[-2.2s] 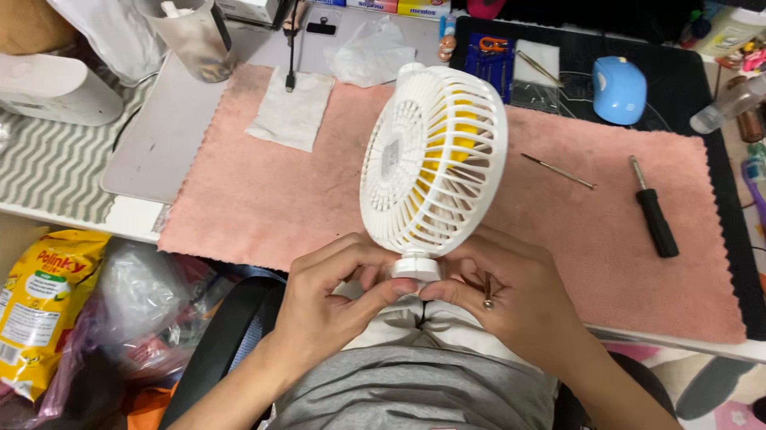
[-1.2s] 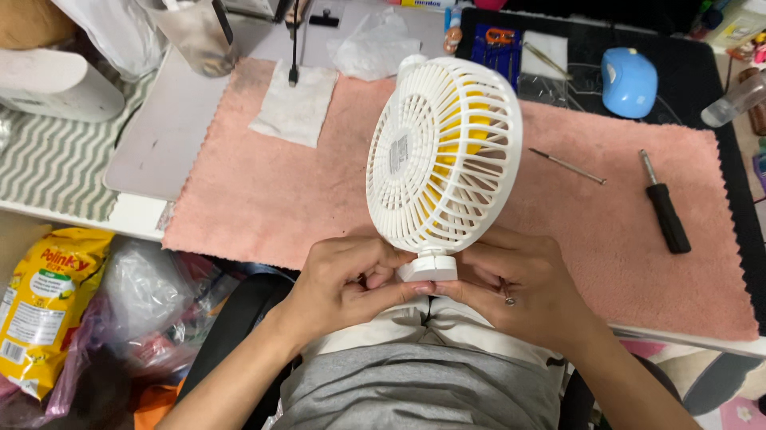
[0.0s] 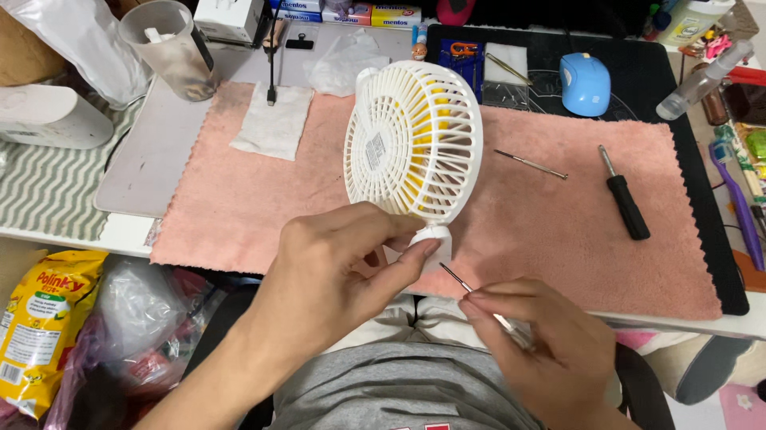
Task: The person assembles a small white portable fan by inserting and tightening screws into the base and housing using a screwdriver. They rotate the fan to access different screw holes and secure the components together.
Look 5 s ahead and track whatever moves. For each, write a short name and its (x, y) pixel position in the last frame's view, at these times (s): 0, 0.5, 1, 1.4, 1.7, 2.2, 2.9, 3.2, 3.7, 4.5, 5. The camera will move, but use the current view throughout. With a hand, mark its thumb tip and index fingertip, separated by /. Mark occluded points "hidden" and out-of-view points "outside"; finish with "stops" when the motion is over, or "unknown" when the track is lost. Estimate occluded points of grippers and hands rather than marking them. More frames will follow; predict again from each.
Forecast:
white portable fan with yellow blades: (413, 158) (427, 124) (435, 126) (426, 127) (427, 126) (436, 130) (439, 136) (437, 137) (443, 137) (441, 134) (433, 129)
thin metal precision screwdriver: (485, 305) (516, 252) (500, 249) (497, 248) (488, 249) (489, 251) (483, 257) (478, 259) (467, 250) (460, 246) (465, 259)
left hand: (434, 255)/(420, 237) (467, 203)/(473, 174) (438, 200)/(477, 186) (442, 214)/(474, 185) (444, 212)/(461, 198) (478, 187)/(468, 195) (480, 184)/(464, 194) (478, 186)/(459, 197) (488, 194)/(441, 218) (478, 188)/(434, 213) (441, 198)/(440, 180)
right hand: (469, 299)/(478, 302) (500, 249)/(492, 237) (489, 241)/(485, 233) (486, 238)/(483, 230) (480, 239)/(480, 234) (481, 240)/(478, 233) (479, 248)/(474, 243) (476, 249)/(473, 251) (471, 255)/(472, 274) (465, 259)/(471, 280) (459, 255)/(460, 251)

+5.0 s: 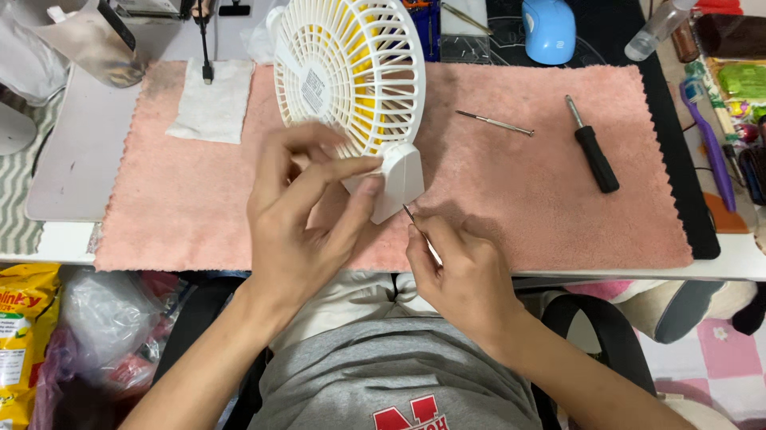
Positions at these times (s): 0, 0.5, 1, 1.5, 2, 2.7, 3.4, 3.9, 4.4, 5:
white portable fan with yellow blades: (357, 98) (354, 105) (345, 109) (312, 89) (288, 50) (285, 49) (277, 60) (282, 61) (219, 62) (249, 96)
thin metal precision screwdriver: (424, 236) (416, 222) (411, 219) (420, 200) (401, 182) (363, 145) (333, 140) (363, 121) (359, 133) hidden
left hand: (376, 178)/(374, 157) (386, 218)/(373, 185) (382, 206)/(362, 211) (318, 166)/(314, 161) (277, 134)/(281, 133) (294, 133)/(293, 145) (302, 141)/(300, 155) (301, 140)/(302, 156) (179, 78)/(203, 139) (236, 112)/(243, 178)
right hand: (417, 233)/(417, 229) (413, 231)/(417, 238) (415, 226)/(410, 234) (423, 204)/(417, 198) (423, 174)/(421, 169) (368, 149)/(359, 136) (338, 144)/(332, 137) (374, 127)/(374, 129) (364, 146)/(362, 126) (286, 121)/(314, 174)

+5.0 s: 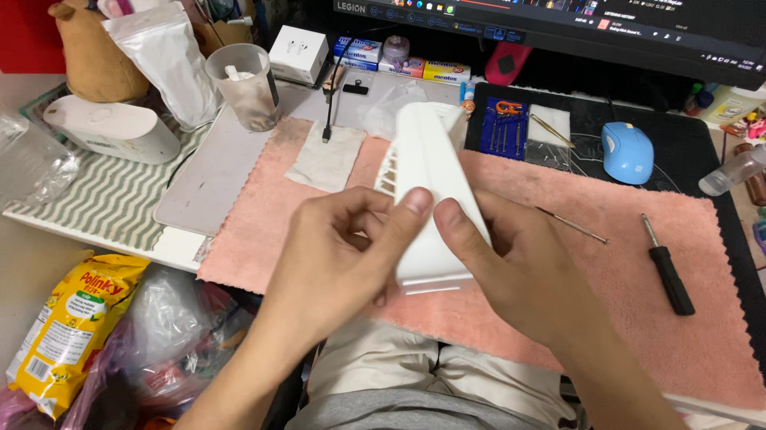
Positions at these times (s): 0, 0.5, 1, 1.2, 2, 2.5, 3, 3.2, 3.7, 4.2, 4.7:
white portable fan with yellow blades: (425, 185) (436, 187) (435, 184) (439, 185) (453, 203) (453, 198) (447, 190) (444, 185) (458, 163) (464, 158) (433, 86)
thin metal precision screwdriver: hidden hidden hidden hidden (500, 145) (507, 138) (497, 121) (489, 116) (498, 115) (506, 114) (499, 104)
left hand: (426, 199)/(408, 245) (435, 215)/(408, 238) (436, 217)/(385, 175) (430, 167)/(418, 80) (436, 133)/(458, 104) (441, 130)/(458, 100) (436, 113)/(436, 69) (436, 105)/(450, 79) (461, 238)/(455, 17) (466, 231)/(442, 36) (480, 167)/(393, 2)
right hand: (442, 207)/(447, 250) (472, 190)/(489, 246) (478, 191)/(495, 244) (467, 190)/(476, 233) (451, 132)/(477, 180) (461, 127)/(483, 177) (456, 109)/(472, 158) (449, 105)/(467, 156) (451, 108)/(468, 159) (465, 111)/(466, 151) (547, 98)/(516, 77)

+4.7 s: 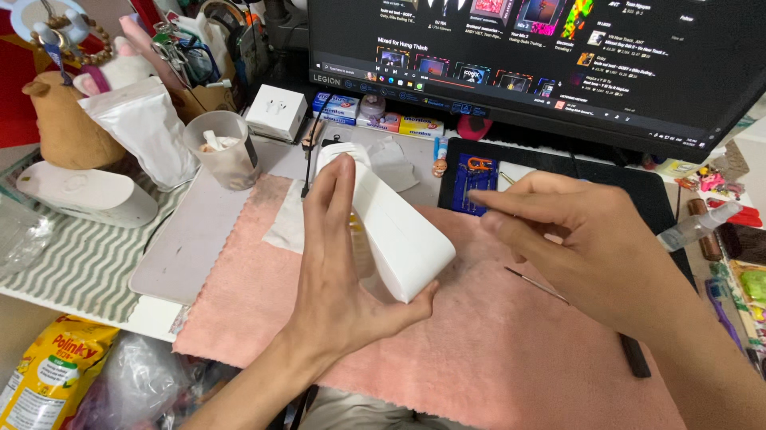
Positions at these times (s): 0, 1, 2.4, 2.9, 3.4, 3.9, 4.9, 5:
white portable fan with yellow blades: (385, 221) (359, 219) (377, 242) (449, 288) (473, 323) (467, 312) (479, 305) (482, 306)
thin metal precision screwdriver: (451, 218) (431, 212) (442, 255) (583, 386) (587, 405) (576, 387) (557, 394) (561, 395)
left hand: (433, 284)/(344, 161) (439, 290)/(363, 183) (459, 305)/(377, 213) (534, 373)/(568, 358) (541, 407)/(517, 352) (537, 375)/(532, 352) (538, 375)/(539, 360) (553, 372)/(538, 366)
right hand: (491, 222)/(465, 195) (408, 223)/(403, 226) (442, 261)/(451, 264) (548, 375)/(550, 375) (566, 393)/(564, 386) (557, 376)/(558, 379) (546, 380)/(543, 378) (543, 381)/(543, 379)

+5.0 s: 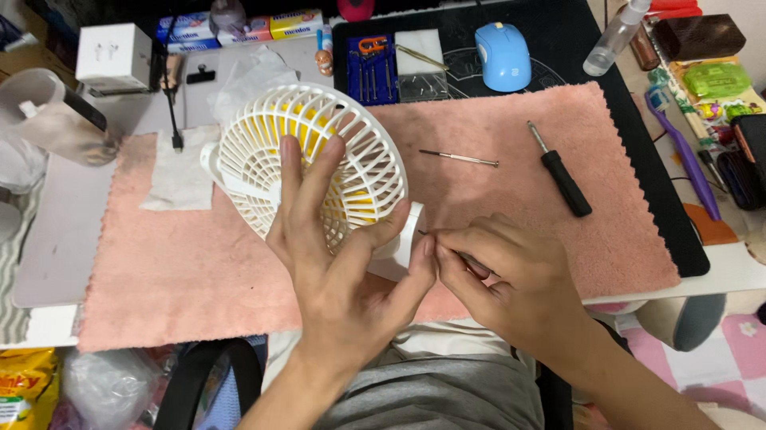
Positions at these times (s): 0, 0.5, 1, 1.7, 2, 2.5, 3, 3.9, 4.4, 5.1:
white portable fan with yellow blades: (314, 177) (343, 175) (345, 184) (314, 179) (314, 177) (312, 177) (295, 188) (298, 187) (296, 187) (303, 190)
thin metal precision screwdriver: (461, 256) (449, 266) (437, 276) (412, 266) (410, 269) (427, 263) (409, 239) (405, 298) (414, 286) (402, 295)
left hand: (426, 229)/(406, 226) (425, 219)/(400, 255) (399, 249)/(390, 250) (393, 270)/(367, 272) (392, 271)/(365, 277) (392, 266)/(364, 274) (369, 286)/(339, 273) (332, 302)/(293, 323) (333, 322)/(310, 289) (318, 316)/(304, 300)
right hand: (441, 247)/(437, 244) (435, 267)/(455, 283) (431, 279)/(427, 273) (425, 276)/(411, 266) (419, 281)/(417, 278) (433, 270)/(427, 261) (363, 262)/(350, 237) (351, 277)/(347, 274) (348, 296)/(355, 262) (349, 291)/(368, 295)

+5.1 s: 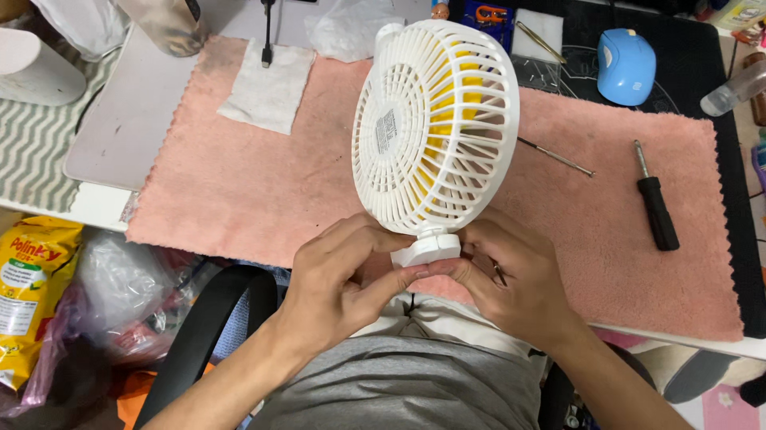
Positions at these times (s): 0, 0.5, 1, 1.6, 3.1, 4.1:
white portable fan with yellow blades: (433, 137) (439, 137) (348, 100) (376, 119) (354, 114) (355, 112)
thin metal precision screwdriver: (499, 274) (507, 277) (523, 245) hidden (461, 209) (448, 191)
left hand: (419, 270)/(406, 249) (420, 271)/(407, 244) (304, 205)/(305, 175) (261, 208)/(296, 142) (275, 165)/(273, 123) (246, 162)/(267, 115)
right hand: (441, 254)/(460, 263) (435, 258)/(455, 267) (466, 243)/(467, 210) (525, 204)/(507, 124) (474, 219)/(464, 197) (463, 200)/(476, 213)

